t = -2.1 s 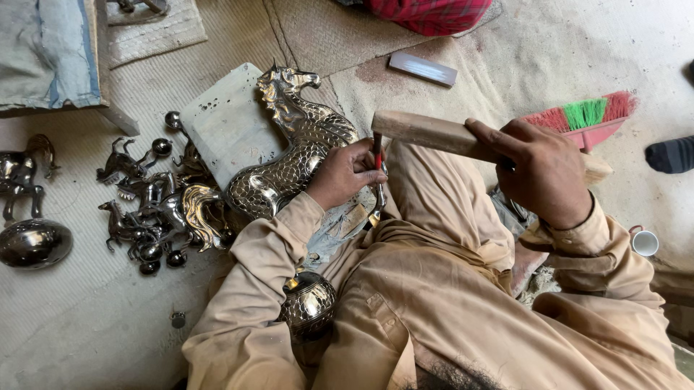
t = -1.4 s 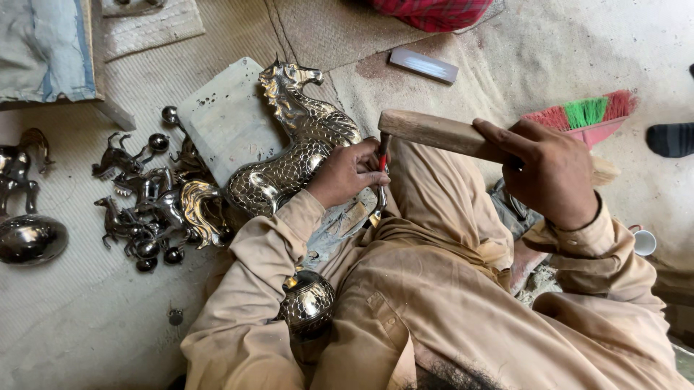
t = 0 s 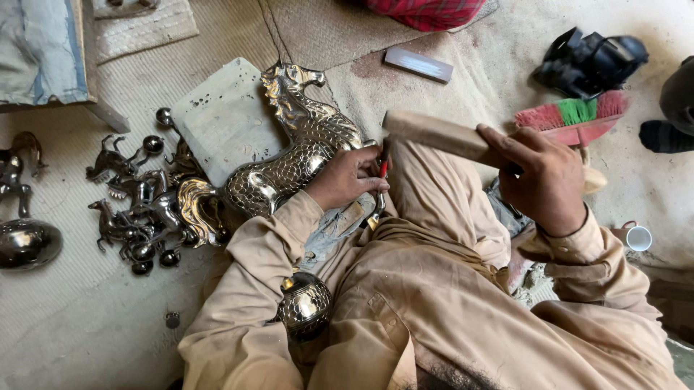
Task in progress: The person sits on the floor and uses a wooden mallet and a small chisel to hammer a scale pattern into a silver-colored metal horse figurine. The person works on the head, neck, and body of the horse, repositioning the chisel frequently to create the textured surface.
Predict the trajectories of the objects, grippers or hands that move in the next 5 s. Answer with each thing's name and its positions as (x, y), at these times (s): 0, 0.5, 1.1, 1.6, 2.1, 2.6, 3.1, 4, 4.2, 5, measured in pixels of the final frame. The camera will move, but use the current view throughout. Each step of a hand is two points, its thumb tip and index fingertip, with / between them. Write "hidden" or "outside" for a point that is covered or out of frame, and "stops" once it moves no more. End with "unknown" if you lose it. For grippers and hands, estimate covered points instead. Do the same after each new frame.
wooden stick mallet: (488, 148) (487, 148) (489, 164) (491, 155) (492, 165) (497, 157) (494, 161) (493, 162) (491, 166) (383, 172)
small chisel with red band: (384, 168) (385, 170) (388, 173) (388, 175) (391, 178) (391, 181) (391, 183) (391, 186) (389, 187) (151, 161)
left hand: (389, 186)/(391, 159) (387, 189)/(393, 164) (391, 193)/(395, 171) (392, 194)/(397, 165) (393, 199)/(395, 177) (392, 197)/(395, 176) (392, 199)/(398, 179) (391, 206)/(397, 183) (390, 205)/(395, 184) (160, 158)/(156, 165)
right hand: (509, 161)/(483, 126) (502, 168)/(483, 135) (500, 172)/(483, 139) (505, 174)/(495, 132) (504, 178)/(486, 143) (504, 179)/(496, 140) (500, 181)/(488, 147) (499, 185)/(491, 147) (496, 185)/(485, 148) (377, 206)/(377, 185)

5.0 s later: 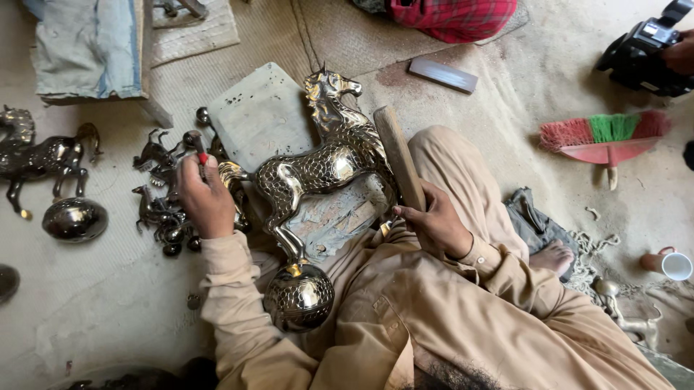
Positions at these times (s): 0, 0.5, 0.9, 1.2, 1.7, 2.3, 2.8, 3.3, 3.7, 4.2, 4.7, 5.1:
wooden stick mallet: (407, 179) (393, 143) (366, 112) (369, 109) (419, 168) (395, 129) (371, 126) (366, 115) (366, 120) (367, 120) (367, 129) (366, 131)
small chisel with red band: (203, 157) (172, 167) (164, 215) (165, 217) (172, 208) (257, 134) (269, 133) (270, 134) (272, 136) (274, 138) stops
large scale-patterned metal horse on ball: (310, 173) (292, 167) (270, 165) (265, 164) (260, 162) stops
left hand: (210, 155)/(206, 161) (181, 170)/(192, 169) (172, 215)/(183, 207) (173, 216)/(187, 210) (188, 203)/(183, 199) (275, 146)/(257, 124) (284, 145)/(269, 119) (286, 147)/(272, 126) (285, 147)/(272, 123) (284, 149)/(274, 123) (286, 152)/(278, 127) (286, 152)/(281, 123)
right hand: (399, 211)/(400, 191) (380, 178)/(381, 161) (352, 143)/(348, 119) (349, 137)/(349, 124) (399, 191)/(401, 172) (393, 179)/(393, 150) (388, 156)/(378, 107) (393, 139)/(372, 102) (393, 143)/(372, 101) (394, 140)/(370, 109) (399, 144)/(376, 110) (398, 150)/(378, 113)

